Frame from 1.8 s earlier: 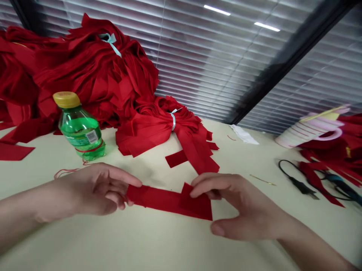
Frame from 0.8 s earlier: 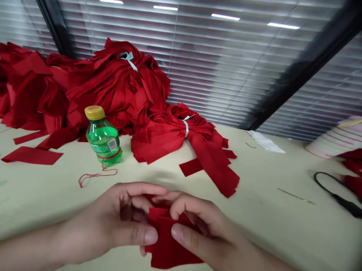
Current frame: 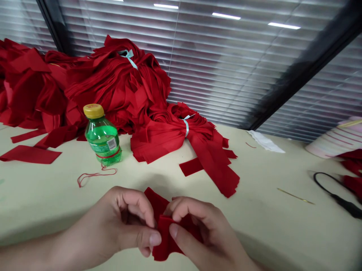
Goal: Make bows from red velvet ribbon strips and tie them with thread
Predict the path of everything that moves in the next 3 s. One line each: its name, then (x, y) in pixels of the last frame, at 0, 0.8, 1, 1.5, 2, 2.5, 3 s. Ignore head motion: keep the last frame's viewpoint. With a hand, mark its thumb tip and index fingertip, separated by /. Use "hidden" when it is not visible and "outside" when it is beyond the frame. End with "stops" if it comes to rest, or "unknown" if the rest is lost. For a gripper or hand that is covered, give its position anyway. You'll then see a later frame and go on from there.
red velvet ribbon strip: (165, 232) (165, 233) (165, 234) (165, 234) (164, 230) (166, 211) (168, 206)
left hand: (166, 238)/(150, 234) (163, 229)/(162, 234) (163, 227)/(161, 234) (164, 227)/(158, 243) (154, 212)/(149, 224) (144, 189)/(138, 200) (144, 181)/(141, 190)
right hand: (172, 228)/(177, 230) (178, 227)/(183, 235) (177, 228)/(183, 236) (178, 231)/(185, 240) (178, 242)/(183, 230) (187, 206)/(198, 216) (188, 198)/(201, 212)

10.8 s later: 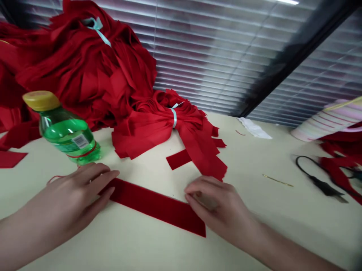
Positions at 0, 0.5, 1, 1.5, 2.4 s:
red velvet ribbon strip: (156, 205) (117, 194) (120, 201) (132, 207) (120, 201)
left hand: (108, 190)/(116, 179) (110, 186)/(109, 190) (109, 182)/(108, 185) (103, 185)/(102, 189) (100, 184)/(105, 188)
right hand: (192, 196)/(188, 201) (117, 191)/(117, 188) (115, 187)/(115, 182) (104, 191)/(110, 182) (106, 189)/(108, 186)

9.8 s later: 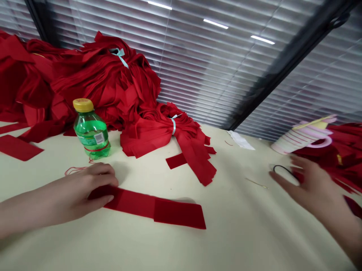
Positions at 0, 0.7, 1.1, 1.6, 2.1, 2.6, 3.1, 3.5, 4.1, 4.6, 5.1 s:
red velvet ribbon strip: (152, 207) (143, 204) (144, 203) (144, 202) (141, 202) (140, 202) (137, 202) (149, 206) (162, 207) (160, 205) (159, 206)
left hand: (111, 189)/(114, 193) (113, 188)/(116, 192) (113, 188)/(118, 191) (112, 187)/(118, 189) (113, 187)/(118, 188) (113, 187)/(118, 189) (110, 185)/(113, 193) (140, 198)/(138, 200) (159, 198)/(159, 202) (154, 195)/(155, 202) (154, 198)/(156, 205)
right hand: (270, 167)/(286, 158) (164, 217)/(160, 203) (171, 216)/(171, 211) (174, 208)/(169, 218) (169, 214)/(162, 220) (165, 214)/(161, 225) (162, 210)/(158, 222) (160, 214)/(158, 215) (170, 209)/(166, 210) (171, 206)/(161, 199) (171, 205)/(164, 216)

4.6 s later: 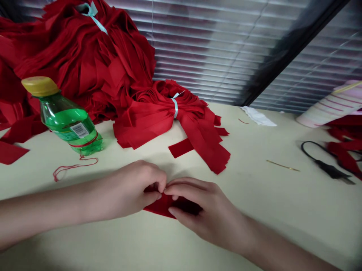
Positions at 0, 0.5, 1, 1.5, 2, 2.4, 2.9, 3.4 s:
red velvet ribbon strip: (163, 204) (162, 205) (166, 205) (166, 207) (168, 208) stops
left hand: (155, 192)/(157, 201) (155, 195)/(158, 204) (161, 202)/(161, 215) (163, 209)/(161, 217) (155, 205)/(154, 220) (140, 205)/(149, 220) (150, 204)/(153, 218) (154, 206)/(157, 219)
right hand: (176, 204)/(163, 198) (176, 203)/(169, 217) (173, 205)/(167, 218) (174, 206)/(167, 214) (173, 206)/(168, 214) (174, 207)/(170, 214) (174, 208)/(170, 215) (178, 208)/(171, 218)

